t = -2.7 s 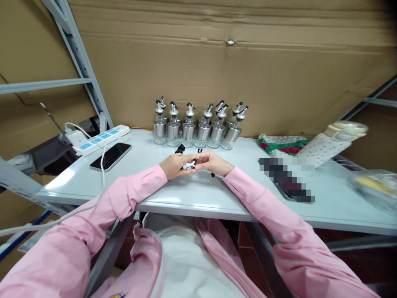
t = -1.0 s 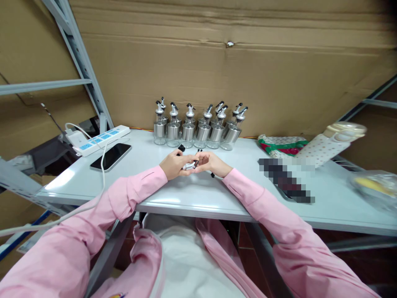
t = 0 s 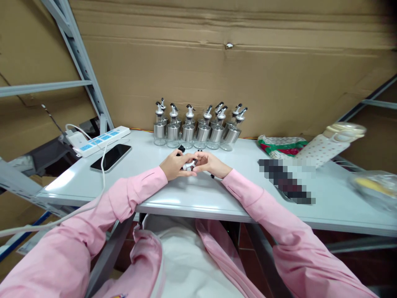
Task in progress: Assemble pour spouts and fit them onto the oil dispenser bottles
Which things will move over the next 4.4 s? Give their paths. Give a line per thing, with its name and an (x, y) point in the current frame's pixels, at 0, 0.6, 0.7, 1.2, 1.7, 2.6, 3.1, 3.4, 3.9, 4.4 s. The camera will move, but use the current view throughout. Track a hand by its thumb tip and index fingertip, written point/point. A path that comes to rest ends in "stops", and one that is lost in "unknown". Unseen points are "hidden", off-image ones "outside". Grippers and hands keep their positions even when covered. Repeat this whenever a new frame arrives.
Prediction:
silver pour spout with black fittings: (189, 166) (189, 165) (189, 165) (190, 168) (190, 164) (192, 152) (193, 150) (194, 150) (209, 138) (228, 129)
glass bottle with steel sleeve: hidden hidden hidden hidden hidden hidden hidden hidden (186, 70) (197, 169)
left hand: (196, 176)/(195, 160) (191, 169)/(196, 156) (189, 168)/(196, 155) (195, 176)/(196, 158) (192, 171)/(194, 158) (179, 114)/(174, 104) (180, 110)/(179, 107) (180, 108)/(179, 107) (189, 8)/(185, 8) (205, 150)/(200, 148)
right hand: (193, 173)/(192, 163) (194, 170)/(189, 162) (194, 170)/(189, 162) (197, 168)/(194, 164) (196, 167)/(195, 161) (198, 147)/(194, 149) (199, 147)/(194, 147) (200, 147)/(195, 147) (215, 134)/(211, 133) (245, 124)/(234, 126)

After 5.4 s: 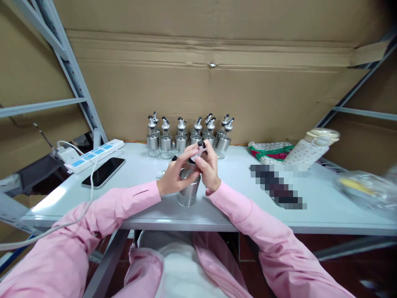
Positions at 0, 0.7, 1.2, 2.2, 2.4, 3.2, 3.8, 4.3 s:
silver pour spout with black fittings: (197, 154) (190, 156) (189, 161) (164, 123) stops
glass bottle with steel sleeve: (189, 187) (185, 191) (185, 191) (165, 145) stops
bare silver pour spout: (173, 176) (173, 176) (173, 176) (173, 176) (173, 176) (173, 176) (174, 176) (182, 177)
left hand: (197, 175)/(196, 152) (190, 179)/(187, 157) (189, 177)/(186, 161) (165, 129)/(159, 122) (169, 133)/(163, 126) (165, 148)/(170, 138) (178, 185)/(183, 167) (181, 177)/(186, 173)
right hand: (196, 155)/(194, 152) (193, 159)/(190, 155) (193, 164)/(195, 160) (207, 145)/(206, 147) (202, 151)/(202, 154) (202, 183)/(199, 174) (212, 187)/(207, 177) (204, 185)/(202, 179)

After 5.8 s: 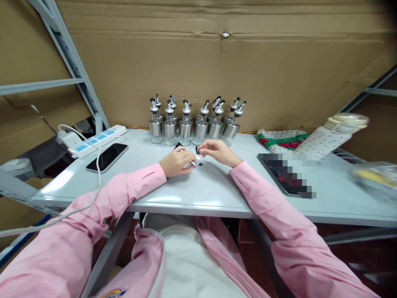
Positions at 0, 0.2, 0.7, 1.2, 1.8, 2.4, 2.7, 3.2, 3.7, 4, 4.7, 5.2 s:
bare silver pour spout: (189, 164) (186, 158) (179, 153) (178, 152) (184, 160) (184, 159) (185, 160) (185, 159) (185, 160) (186, 159) (189, 156) (187, 161)
left hand: (191, 163)/(194, 163) (187, 159)/(188, 158) (180, 153)/(183, 150) (179, 153)/(182, 149) (185, 162)/(188, 159) (185, 162)/(189, 159) (185, 162)/(190, 159) (185, 162)/(190, 159) (185, 162)/(189, 160) (185, 163)/(187, 160) (186, 162)/(192, 162) (184, 163)/(191, 162)
right hand: (199, 151)/(200, 151) (201, 152)/(202, 153) (203, 153)/(196, 157) (197, 162)/(197, 160) (196, 159)/(196, 161) (197, 163)/(202, 165) (197, 164)/(202, 166) (198, 158)/(203, 164) (198, 162)/(202, 162) (205, 151)/(200, 149) (198, 152)/(197, 147) (197, 149)/(203, 150)

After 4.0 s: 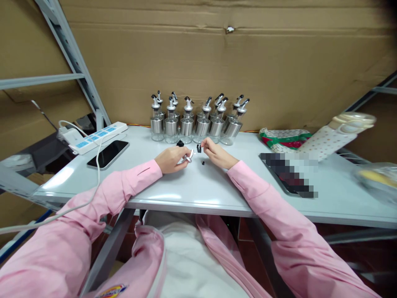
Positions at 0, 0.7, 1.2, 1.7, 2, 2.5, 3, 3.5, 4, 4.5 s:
bare silver pour spout: (187, 157) (190, 154) (188, 159) (187, 163) (187, 162) (188, 163) (188, 164) stops
small black spout cap: (202, 148) (200, 146) (200, 147) (199, 150) (198, 151) (196, 153) (196, 155) (197, 154) (197, 158) (197, 158)
left hand: (186, 161)/(188, 159) (187, 160)/(193, 161) (185, 162)/(192, 160) (191, 169)/(188, 161) (192, 170)/(186, 160) stops
right hand: (206, 150)/(201, 148) (200, 150)/(198, 145) (198, 147)/(204, 148) (198, 149)/(199, 147) (196, 150)/(198, 150) (198, 153)/(198, 152) (198, 155)/(197, 154) (198, 156)/(193, 153) (200, 161)/(191, 158) (200, 161)/(192, 158)

